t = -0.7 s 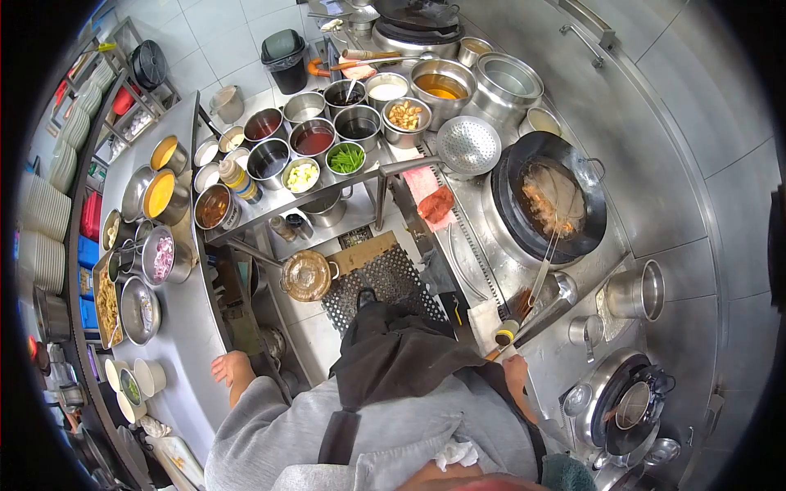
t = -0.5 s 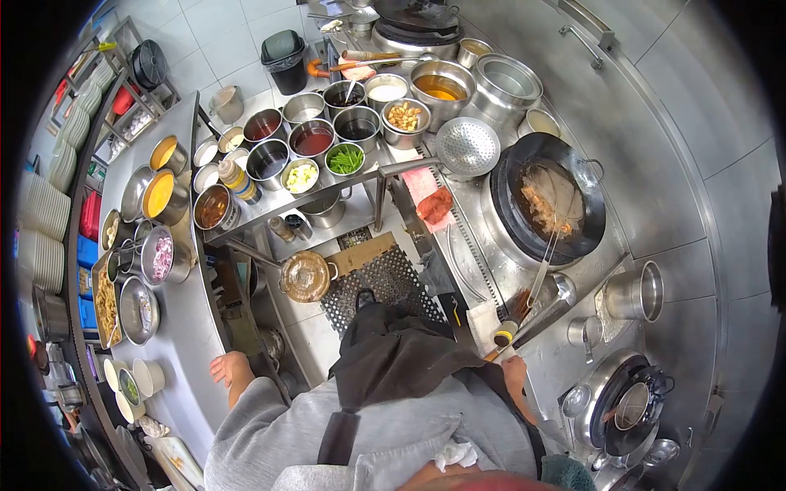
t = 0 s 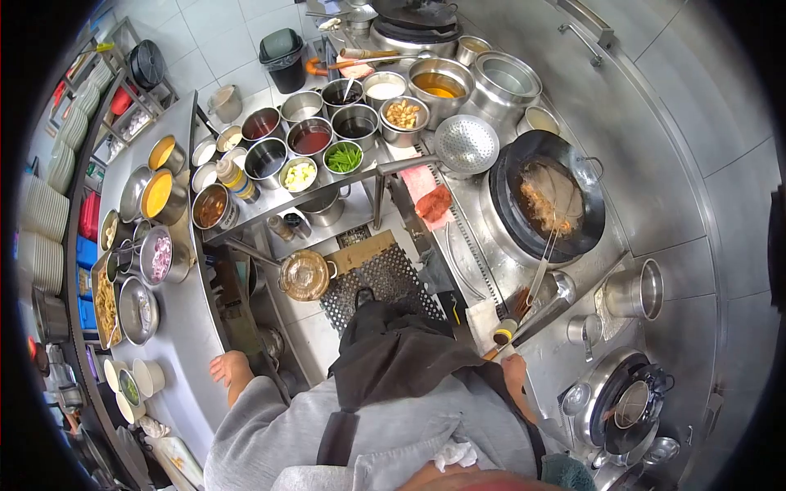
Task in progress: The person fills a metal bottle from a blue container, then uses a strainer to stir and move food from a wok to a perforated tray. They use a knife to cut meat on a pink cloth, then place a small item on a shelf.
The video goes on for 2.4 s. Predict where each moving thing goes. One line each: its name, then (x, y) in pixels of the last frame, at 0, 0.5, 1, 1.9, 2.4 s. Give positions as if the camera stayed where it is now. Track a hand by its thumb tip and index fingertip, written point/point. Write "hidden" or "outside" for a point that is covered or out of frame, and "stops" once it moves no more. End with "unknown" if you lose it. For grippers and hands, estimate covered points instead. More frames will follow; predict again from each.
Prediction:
wire mesh strainer with long handle: (555, 203) (555, 203) (560, 201) (561, 186) (575, 190)
batch of fried meat pieces: (542, 209) (542, 209) (542, 209) (541, 159) (547, 171)
right hand: (506, 359)/(507, 360) (518, 351)/(517, 351) (539, 279)/(552, 265) (534, 241)/(533, 240) (537, 278)/(541, 269)

